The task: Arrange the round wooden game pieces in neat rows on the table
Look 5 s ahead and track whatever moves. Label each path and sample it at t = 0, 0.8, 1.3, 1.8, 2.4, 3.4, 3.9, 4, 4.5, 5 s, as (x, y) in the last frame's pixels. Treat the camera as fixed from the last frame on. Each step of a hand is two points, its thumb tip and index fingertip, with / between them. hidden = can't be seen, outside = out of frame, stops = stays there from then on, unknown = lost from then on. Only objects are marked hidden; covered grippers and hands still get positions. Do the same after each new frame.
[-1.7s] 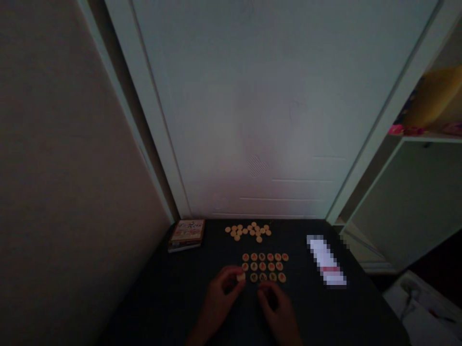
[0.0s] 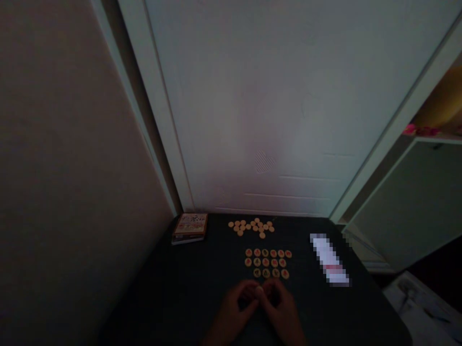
round wooden game piece: (258, 289) (258, 287) (257, 291) (258, 289) (257, 289) (258, 291) (258, 290) (258, 290) (257, 293) (245, 272)
left hand: (261, 301)/(261, 288) (255, 290)/(258, 288) (260, 297)/(263, 287) (258, 295)/(261, 285) (257, 293)/(262, 284) (259, 296)/(264, 286) (258, 296)/(262, 286) (258, 296)/(262, 287) (261, 297)/(261, 289) (246, 278)/(248, 270)

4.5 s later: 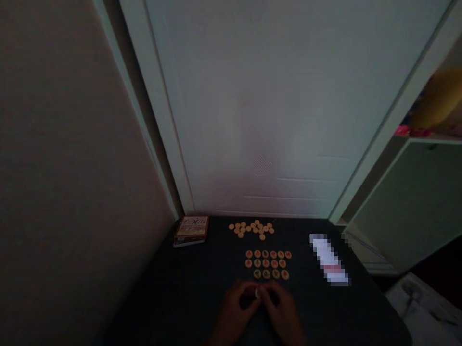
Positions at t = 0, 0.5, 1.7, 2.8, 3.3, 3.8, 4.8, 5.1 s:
round wooden game piece: (257, 292) (245, 273) stops
round wooden game piece: (271, 231) (271, 231) (270, 230) (265, 290) (252, 290) stops
left hand: (261, 297)/(261, 289) (246, 278)/(248, 271) (243, 278)/(246, 278) (250, 284)/(253, 285) (254, 291)/(256, 291) (255, 294)/(257, 290) (256, 299)/(258, 294) (255, 297)/(257, 288)
right hand: (260, 289)/(257, 295) (262, 286)/(258, 290) (274, 237)/(272, 234) (266, 292)/(261, 291) (252, 296)/(248, 292) (255, 291)/(253, 290) (257, 291)/(257, 298) (258, 291)/(255, 295)

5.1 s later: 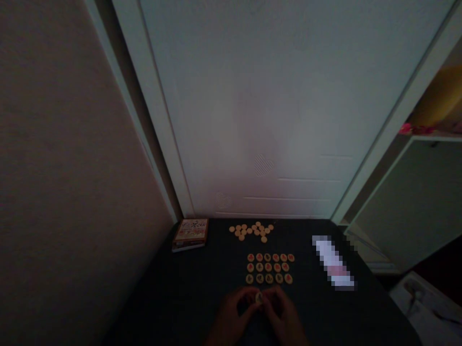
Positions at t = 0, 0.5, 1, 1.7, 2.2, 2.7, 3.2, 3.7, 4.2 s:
round wooden game piece: (258, 298) (260, 299) (259, 299) (258, 302) (245, 274) (240, 257) stops
round wooden game piece: (271, 227) (271, 227) (271, 227) (271, 227) (271, 227) (271, 227) (271, 227) (271, 227) (269, 279)
left hand: (259, 304)/(261, 294) (259, 307)/(261, 297) (260, 305)/(261, 296) (259, 309)/(261, 298) (246, 280)/(247, 271) (241, 260)/(242, 255) (240, 263)/(242, 253) (234, 270)/(236, 263) (253, 286)/(255, 279)
right hand: (262, 298)/(259, 301) (259, 297)/(261, 303) (261, 297)/(260, 303) (260, 297)/(260, 304) (265, 294)/(263, 296) (265, 295)/(263, 297) (275, 250)/(274, 251) (273, 220)/(271, 216) (270, 280)/(265, 272)

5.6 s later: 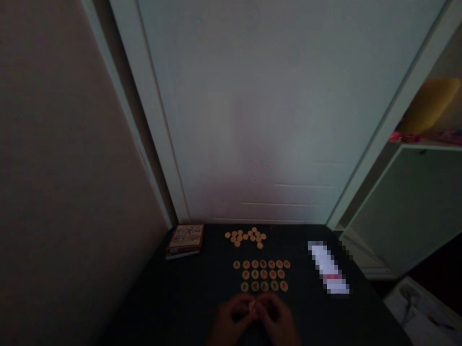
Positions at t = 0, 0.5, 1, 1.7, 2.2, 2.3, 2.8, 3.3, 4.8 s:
left hand: (258, 313)/(256, 302) (258, 310)/(260, 305) (256, 306)/(258, 299) (255, 304)/(256, 297) (252, 300)/(256, 299) (253, 301)/(257, 297) (256, 305)/(259, 297) (257, 314)/(259, 303) (250, 298)/(254, 304)

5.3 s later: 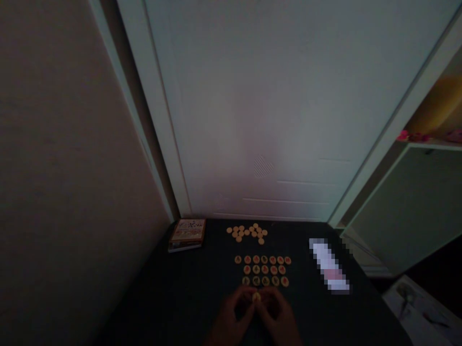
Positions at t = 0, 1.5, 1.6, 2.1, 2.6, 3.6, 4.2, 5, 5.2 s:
round wooden game piece: (256, 297) (256, 296) (256, 297) (248, 288) (232, 270) (237, 269) stops
round wooden game piece: (265, 233) (265, 233) (265, 233) (265, 233) (265, 233) (265, 233) (265, 233) (263, 231) (263, 246)
left hand: (257, 302)/(258, 294) (259, 302)/(259, 296) (258, 302)/(259, 296) (252, 292)/(250, 284) (234, 274)/(235, 267) (236, 275)/(240, 271) (236, 276)/(239, 272) (231, 271)/(234, 272) (232, 270)/(234, 271)
right hand: (256, 299)/(256, 299) (258, 298)/(257, 298) (258, 297)/(257, 298) (261, 296)/(258, 298) (261, 294)/(258, 298) (259, 295)/(257, 299) (266, 282)/(263, 285) (264, 234)/(262, 234) (265, 251)/(262, 245)

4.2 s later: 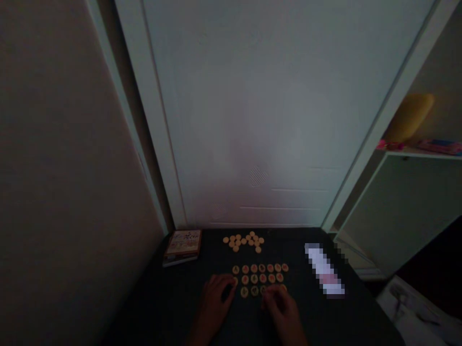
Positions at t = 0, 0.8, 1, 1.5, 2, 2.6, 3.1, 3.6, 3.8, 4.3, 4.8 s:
round wooden game piece: (261, 240) (261, 239) (261, 255) (253, 306) (252, 308) stops
left hand: (235, 288)/(238, 283) (229, 283)/(232, 283) (230, 282)/(233, 282) (253, 312)/(254, 305) (251, 308)/(254, 307) (251, 315)/(252, 304) (254, 314)/(255, 303) (256, 321)/(255, 310) (257, 319)/(257, 309) (253, 312)/(255, 305) (251, 308)/(251, 308)
right hand: (265, 291)/(263, 294) (261, 242)/(259, 242) (263, 259)/(260, 253) (256, 310)/(251, 307) (254, 314)/(250, 307) (255, 310)/(253, 310) (257, 308)/(251, 307) (253, 311)/(254, 316) (256, 308)/(254, 316) (255, 311)/(250, 308) (250, 317)/(248, 309)

